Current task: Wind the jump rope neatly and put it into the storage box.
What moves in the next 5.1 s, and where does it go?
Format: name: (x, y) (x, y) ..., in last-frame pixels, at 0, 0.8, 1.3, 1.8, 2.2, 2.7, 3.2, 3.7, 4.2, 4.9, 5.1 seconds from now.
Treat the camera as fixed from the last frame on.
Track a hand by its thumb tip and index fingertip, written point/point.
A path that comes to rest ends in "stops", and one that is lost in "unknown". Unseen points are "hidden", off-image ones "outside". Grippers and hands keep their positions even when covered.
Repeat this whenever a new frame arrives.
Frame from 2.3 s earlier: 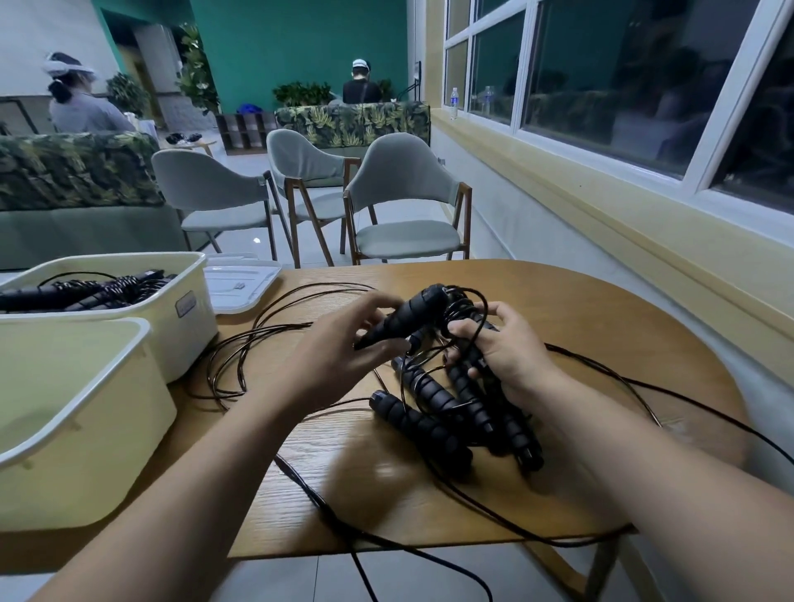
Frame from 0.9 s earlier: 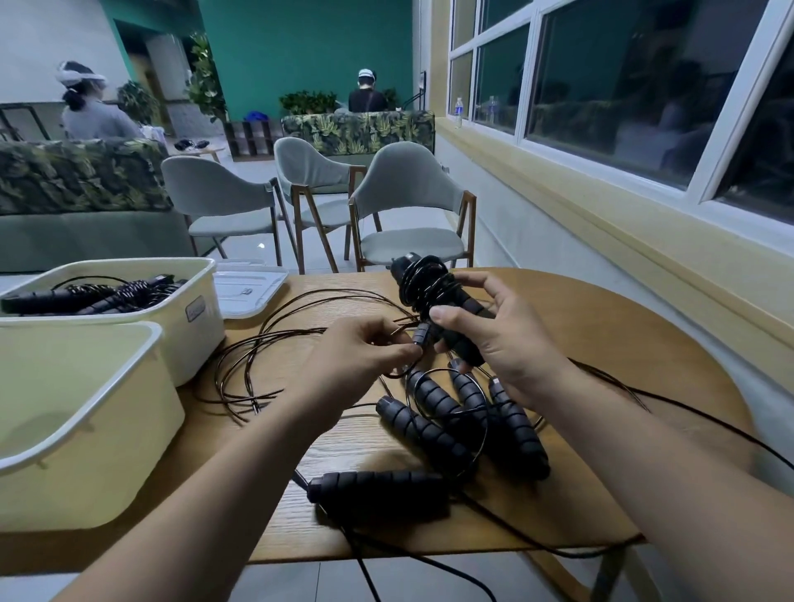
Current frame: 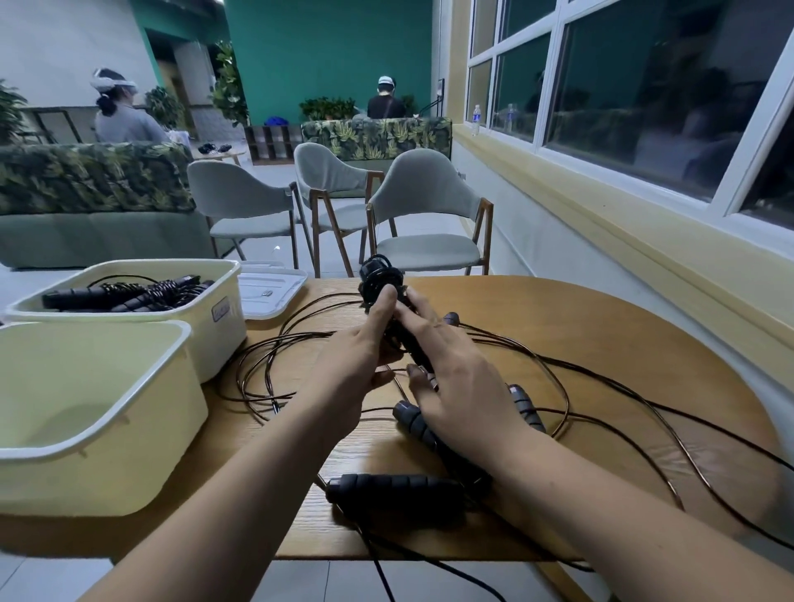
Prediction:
wound black jump rope bundle: (391, 304) (128, 307) (55, 395) (124, 409) (139, 415) (122, 410) hidden hidden hidden hidden hidden
loose black jump rope with foam handles: (397, 496) (397, 496) (397, 496) (397, 496) (397, 496) (397, 496) (397, 496) (397, 496) (444, 342) (517, 278) (498, 257)
left hand: (392, 286)/(412, 320) (134, 282)/(161, 292) (83, 376)/(94, 380) (136, 405)/(144, 427) (154, 408)/(153, 403) (142, 327)/(132, 338) (334, 330)/(330, 333) (417, 388)/(405, 390) (452, 360)/(423, 374) (473, 295)/(475, 304) (457, 286)/(461, 295)
right hand: (416, 373)/(397, 298) (216, 318)/(216, 306) (129, 364)/(172, 324) (132, 366)/(160, 323) (134, 366)/(160, 327) (179, 339)/(192, 322) (353, 358)/(355, 352) (498, 368)/(494, 370) (496, 388)/(496, 385) (466, 474)/(452, 419) (477, 516)/(462, 476)

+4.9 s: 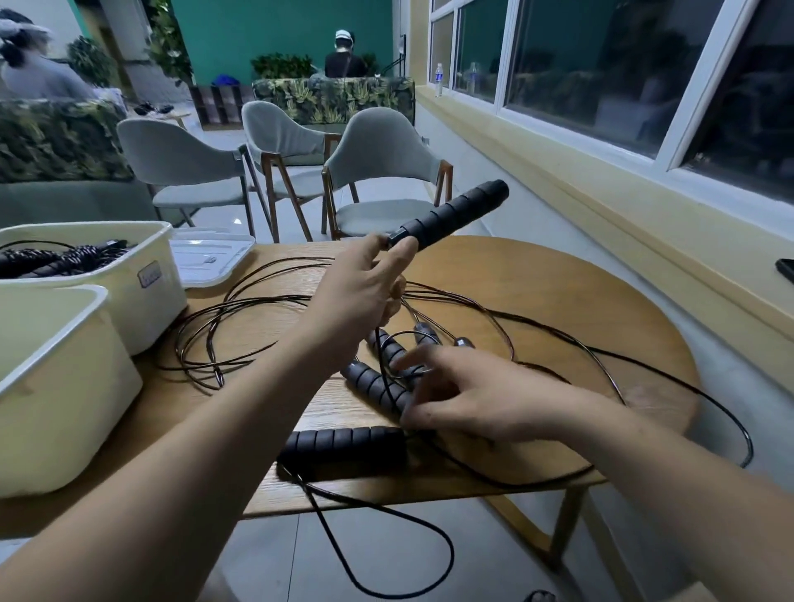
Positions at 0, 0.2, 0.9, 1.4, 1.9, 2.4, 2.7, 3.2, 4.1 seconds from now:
loose black jump rope with foam handles: (447, 217) (426, 195) (403, 244) (398, 249) (412, 250) (401, 239) (381, 236) (342, 242) (352, 254)
left hand: (409, 242)/(412, 252) (391, 232)/(397, 243) (367, 245)/(375, 255) (362, 251)/(366, 260) (376, 252)/(381, 265) (361, 246)/(369, 252) (337, 249)/(349, 255) (297, 255)/(317, 261) (308, 268)/(328, 282)
right hand: (403, 419)/(393, 369) (413, 457)/(401, 422) (459, 343)/(457, 331) (533, 408)/(537, 385) (502, 324)/(496, 299) (449, 317)/(448, 311) (416, 371)/(422, 356) (428, 302)/(428, 312) (440, 299)/(441, 304)

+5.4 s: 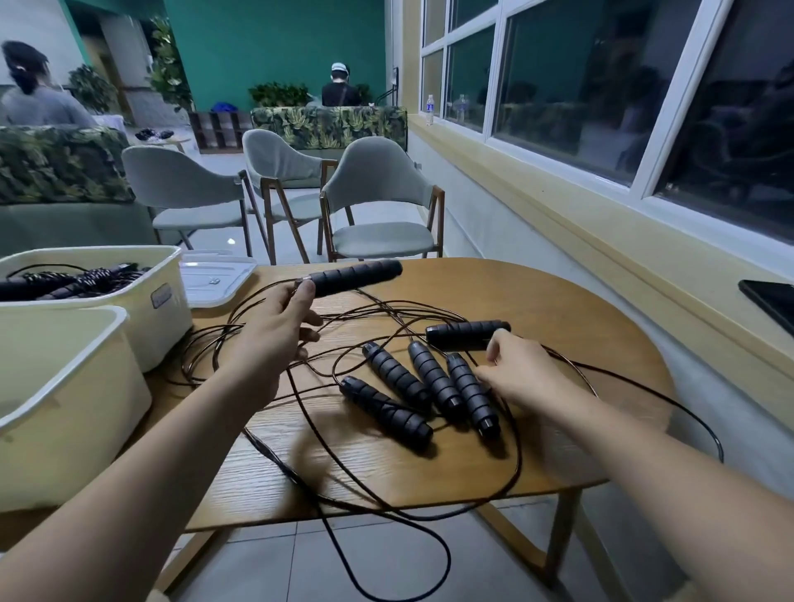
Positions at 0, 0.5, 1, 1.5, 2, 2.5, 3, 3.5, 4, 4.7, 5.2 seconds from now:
loose black jump rope with foam handles: (351, 277) (406, 294) (370, 277) (439, 367) (481, 335) (494, 348) (452, 340) (513, 300) (445, 347) (508, 299) (451, 339)
left hand: (307, 280)/(317, 288) (356, 299)/(366, 309) (336, 289)/(335, 289) (376, 345)/(386, 343) (402, 360)/(400, 336) (372, 333)/(384, 324) (418, 319)/(416, 306) (367, 352)/(372, 346) (391, 326)/(396, 320) (378, 340)/(380, 335) (405, 317)/(405, 320)
right hand: (480, 367)/(487, 360) (417, 345)/(432, 365) (430, 322)/(428, 347) (440, 303)/(415, 355) (437, 326)/(447, 330) (442, 349)/(437, 317) (404, 324)/(405, 329) (484, 271)/(483, 272) (395, 327)/(402, 319) (477, 266)/(475, 269) (406, 312)/(404, 309)

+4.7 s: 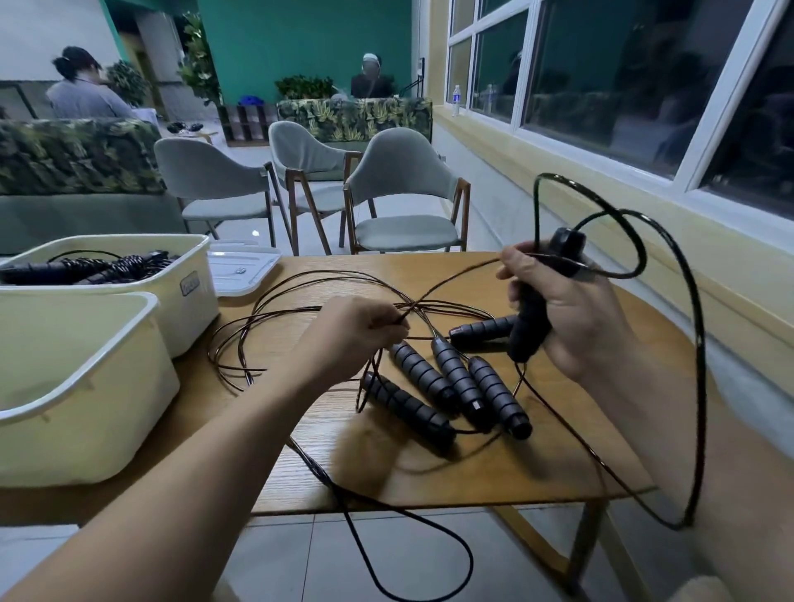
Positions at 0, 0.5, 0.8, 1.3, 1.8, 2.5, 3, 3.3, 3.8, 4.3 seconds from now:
loose black jump rope with foam handles: (543, 295) (481, 335) (520, 301) (529, 311) (476, 329) (512, 332) (527, 353) (521, 346) (515, 371) (523, 382)
left hand: (403, 334)/(405, 328) (433, 311)/(432, 314) (411, 337)/(412, 336) (392, 293)/(395, 312) (442, 304)/(441, 288) (457, 326)/(456, 333) (423, 305)/(428, 296) (443, 326)/(447, 318) (450, 352)/(452, 330) (420, 326)/(424, 324)
right hand: (512, 259)/(509, 262) (434, 305)/(432, 302) (481, 268)/(483, 269) (488, 287)/(487, 270) (441, 323)/(441, 325) (476, 329)/(453, 316) (478, 385)/(436, 318) (462, 308)/(465, 323) (455, 341)/(452, 343) (457, 353)/(449, 371)

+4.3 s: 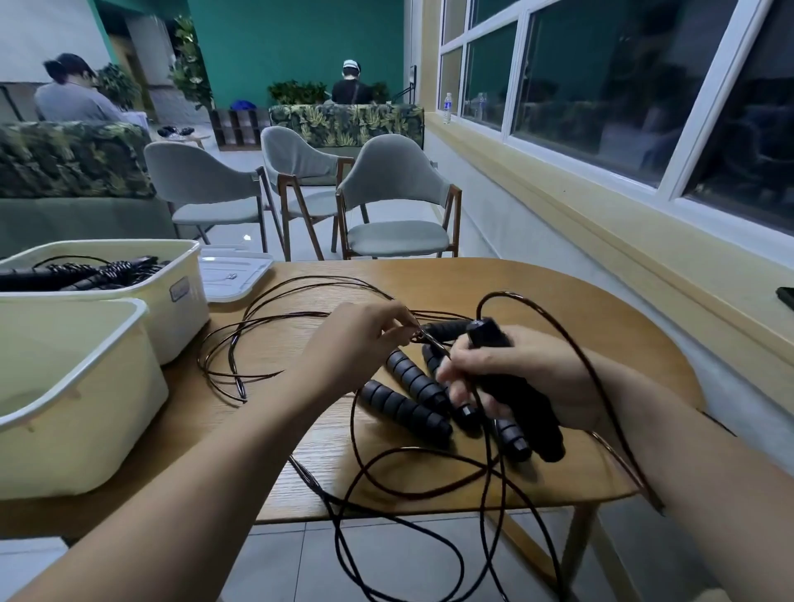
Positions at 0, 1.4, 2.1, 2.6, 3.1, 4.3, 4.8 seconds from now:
loose black jump rope with foam handles: (512, 387) (522, 361) (508, 403) (550, 375) (554, 391) (517, 480) (517, 461)
left hand: (411, 332)/(415, 330) (460, 358)/(468, 370) (479, 321)/(482, 361) (457, 307)/(468, 335) (452, 343)/(474, 395) (451, 508)/(451, 520) (423, 387)/(447, 416)
right hand: (447, 360)/(440, 377) (478, 306)/(469, 321) (445, 398)/(437, 391) (499, 306)/(476, 341) (492, 360)/(490, 372) (445, 435)/(439, 454) (449, 445)/(456, 447)

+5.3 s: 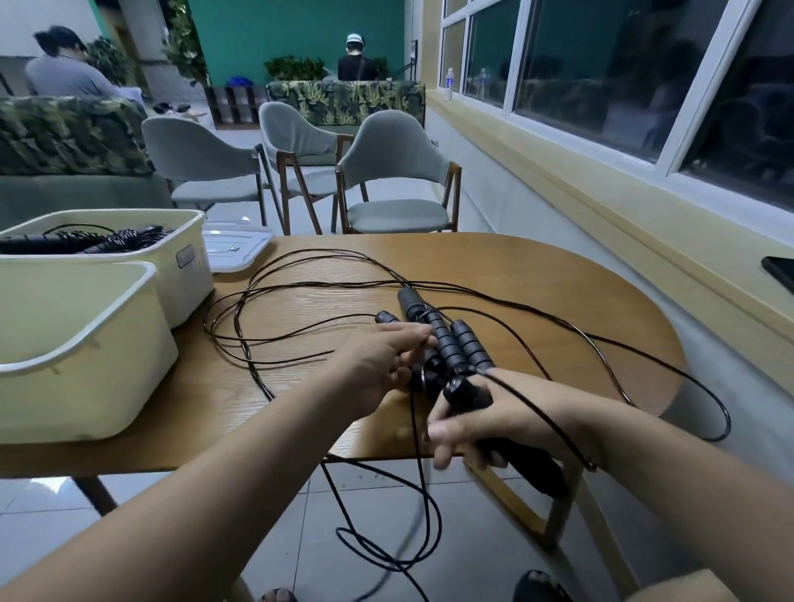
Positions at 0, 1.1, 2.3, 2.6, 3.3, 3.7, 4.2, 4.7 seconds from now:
loose black jump rope with foam handles: (496, 432) (508, 367) (451, 316) (452, 303) (441, 308) (452, 301) (444, 308) (470, 348)
left hand: (428, 331)/(433, 334) (430, 329)/(413, 290) (427, 296)/(435, 270) (423, 292)/(428, 275) (428, 292)/(414, 287) (469, 353)/(465, 299) (433, 364)/(441, 296) (454, 396)/(470, 319)
right hand: (432, 432)/(436, 442) (467, 352)/(461, 349) (482, 335)/(479, 320) (479, 346)/(462, 290) (471, 355)/(442, 293) (464, 362)/(434, 289) (487, 309)/(491, 242) (491, 280)/(467, 294)

